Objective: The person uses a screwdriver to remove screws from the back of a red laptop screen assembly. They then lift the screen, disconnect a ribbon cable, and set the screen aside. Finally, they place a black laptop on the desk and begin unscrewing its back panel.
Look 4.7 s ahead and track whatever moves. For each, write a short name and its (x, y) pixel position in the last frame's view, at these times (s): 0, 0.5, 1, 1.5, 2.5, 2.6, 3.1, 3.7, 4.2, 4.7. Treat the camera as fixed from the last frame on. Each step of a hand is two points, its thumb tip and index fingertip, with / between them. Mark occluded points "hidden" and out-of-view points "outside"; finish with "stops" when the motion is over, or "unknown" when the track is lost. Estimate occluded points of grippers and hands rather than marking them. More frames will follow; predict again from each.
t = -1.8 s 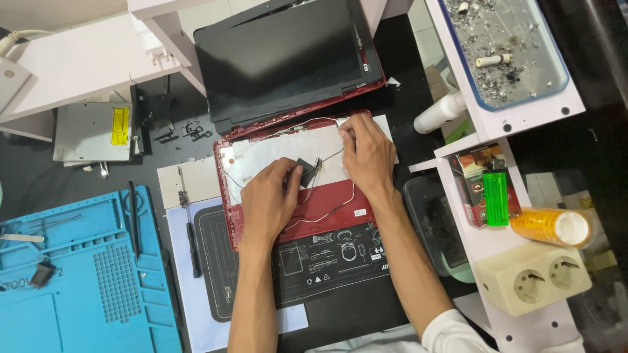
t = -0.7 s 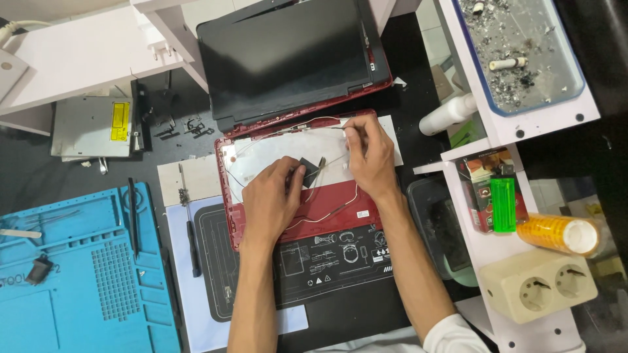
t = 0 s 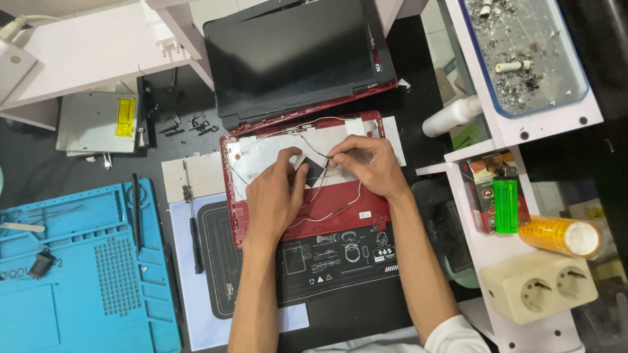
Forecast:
red laptop lid with attached wires: (305, 180) (305, 180) (305, 180) (305, 180) (304, 191) (300, 189) (285, 169) (302, 140) (313, 104) (313, 97)
left hand: (305, 165)/(298, 154) (312, 171)/(310, 159) (244, 155)/(255, 154) (225, 161)/(249, 179) (213, 166)/(212, 176) (214, 162)/(212, 173) (182, 160)/(190, 167) (206, 158)/(202, 142) (223, 153)/(214, 130) (236, 174)/(215, 127)
right hand: (336, 159)/(331, 155) (329, 188)/(324, 181) (330, 171)/(324, 163) (336, 163)/(329, 151) (386, 131)/(386, 122) (385, 129)/(385, 122) (359, 153)/(352, 153) (389, 131)/(374, 119) (415, 128)/(394, 114) (407, 123)/(393, 106)

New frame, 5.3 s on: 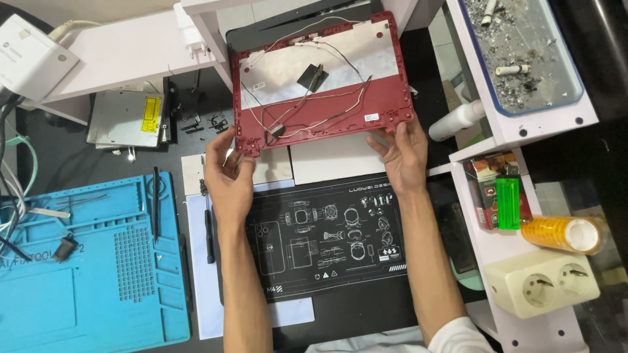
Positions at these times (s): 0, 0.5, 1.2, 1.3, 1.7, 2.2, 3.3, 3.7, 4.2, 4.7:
red laptop lid with attached wires: (320, 84) (316, 74) (315, 63) (315, 63) (314, 61) (312, 60) (312, 58) (318, 57) stops
left hand: (249, 158)/(231, 132) (253, 153)/(241, 142) (256, 149)/(250, 132) (257, 150)/(249, 133) (260, 150)/(242, 124) (273, 154)/(240, 121) (282, 157)/(248, 118) (263, 149)/(242, 121) (260, 163)/(267, 161) (302, 163)/(312, 156)
right hand: (402, 123)/(396, 107) (382, 125)/(389, 99) (373, 135)/(391, 92) (373, 137)/(392, 92) (373, 139)/(394, 90) (373, 140)/(391, 90) (376, 140)/(386, 94) (392, 123)/(385, 127) (350, 142)/(352, 159) (355, 184)/(366, 190)

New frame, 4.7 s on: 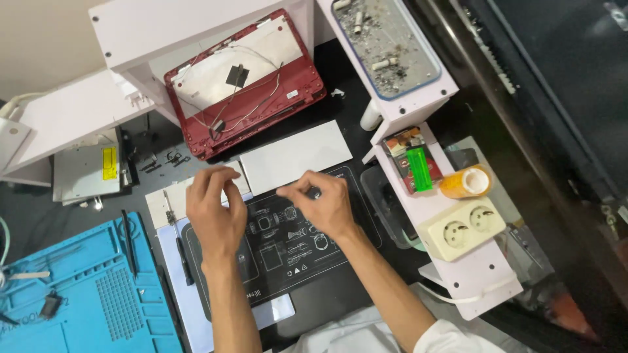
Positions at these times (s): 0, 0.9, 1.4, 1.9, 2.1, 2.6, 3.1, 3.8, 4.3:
black Acer laptop: (564, 74) (564, 74) (564, 74) (564, 74) (564, 74) (564, 74) (425, 102) (415, 110) (264, 175)
left hand: (229, 183)/(234, 176) (516, 217)/(546, 213) (589, 227)/(627, 220) outside (601, 170)/outside outside outside/(394, 10) (324, 38)/(297, 53) (128, 260)/(67, 226)
right hand: (280, 190)/(293, 193) (575, 240)/(586, 234) outside outside outside (579, 179)/outside (589, 188)/outside outside (463, 218)/(468, 188)

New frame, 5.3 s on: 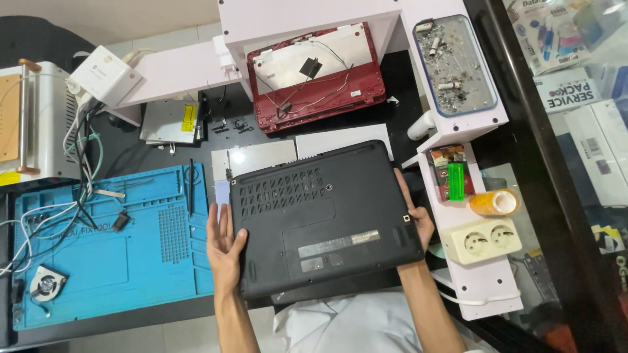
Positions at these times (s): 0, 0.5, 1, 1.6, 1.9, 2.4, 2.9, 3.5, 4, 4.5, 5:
black-handled screwdriver: (229, 167) (229, 167) (229, 167) (232, 214) (225, 213) stops
left hand: (247, 234)/(213, 206) (251, 231)/(228, 206) (244, 245)/(233, 234) (231, 239)/(224, 232) (230, 238)/(224, 237) (253, 234)/(237, 230) (257, 238)/(241, 233) (256, 219)/(238, 217) stops
right hand: (414, 213)/(394, 171) (401, 218)/(398, 182) (392, 218)/(390, 181) (382, 211)/(386, 186) (383, 209)/(388, 186) (381, 210)/(388, 186) (383, 209)/(388, 185) (386, 196)/(390, 173) (379, 196)/(393, 176) (371, 205)/(393, 179) (307, 155)/(309, 144)

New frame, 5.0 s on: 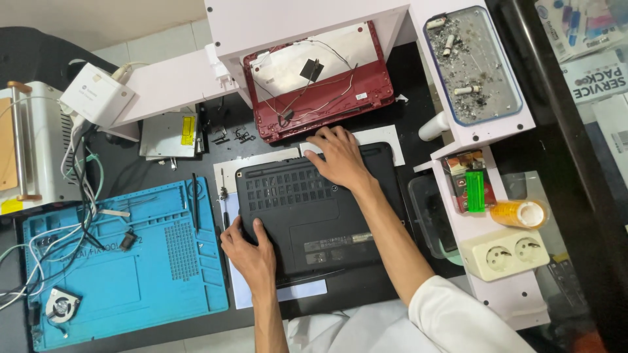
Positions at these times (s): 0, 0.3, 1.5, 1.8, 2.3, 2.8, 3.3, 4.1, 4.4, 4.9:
black-handled screwdriver: (225, 211) (225, 211) (225, 209) (222, 181) (267, 148) (260, 149) (205, 167) (185, 178) (200, 192) (245, 212)
left hand: (258, 222)/(239, 218) (257, 221)/(238, 217) (226, 234)/(219, 232) (209, 195)/(206, 191) (248, 149)/(251, 144) (240, 152)/(244, 146) (186, 176)/(187, 170) (163, 192)/(162, 186) (177, 206)/(176, 201) (222, 224)/(222, 219)
right hand: (308, 153)/(310, 140) (307, 154)/(308, 142) (311, 151)/(315, 140) (322, 148)/(325, 134) (327, 146)/(329, 137) (329, 143)/(327, 135) (306, 152)/(307, 142) (295, 157)/(296, 146) (292, 171)/(290, 154) (292, 191)/(286, 186)

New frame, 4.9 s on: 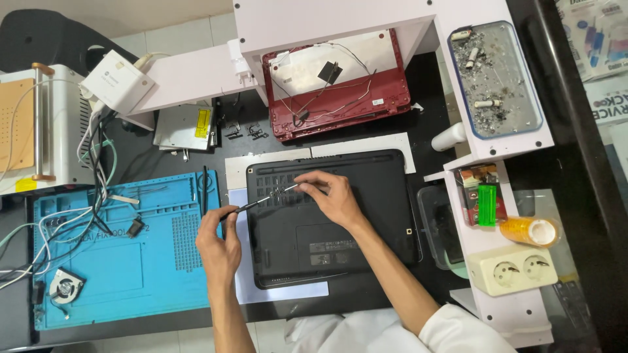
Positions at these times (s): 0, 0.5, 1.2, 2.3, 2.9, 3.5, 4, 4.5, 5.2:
black Acer laptop: (332, 216) (332, 216) (332, 216) (332, 216) (332, 216) (333, 210) (327, 206) stops
black-handled screwdriver: (254, 204) (264, 215) (254, 229) (286, 202) (292, 199) (264, 212) (235, 223) (240, 214) (240, 211)
left hand: (232, 214)/(232, 208) (243, 222)/(242, 217) (234, 240)/(234, 236) (266, 225)/(279, 199) (273, 208)/(284, 196) (260, 216)/(249, 217) (228, 240)/(241, 252) (232, 232)/(246, 242) (232, 229)/(248, 238)
right hand: (303, 186)/(297, 181) (303, 189)/(300, 183) (292, 225)/(284, 189) (333, 221)/(340, 191) (339, 221)/(342, 190) (379, 266)/(405, 217) (382, 260)/(413, 217) stops

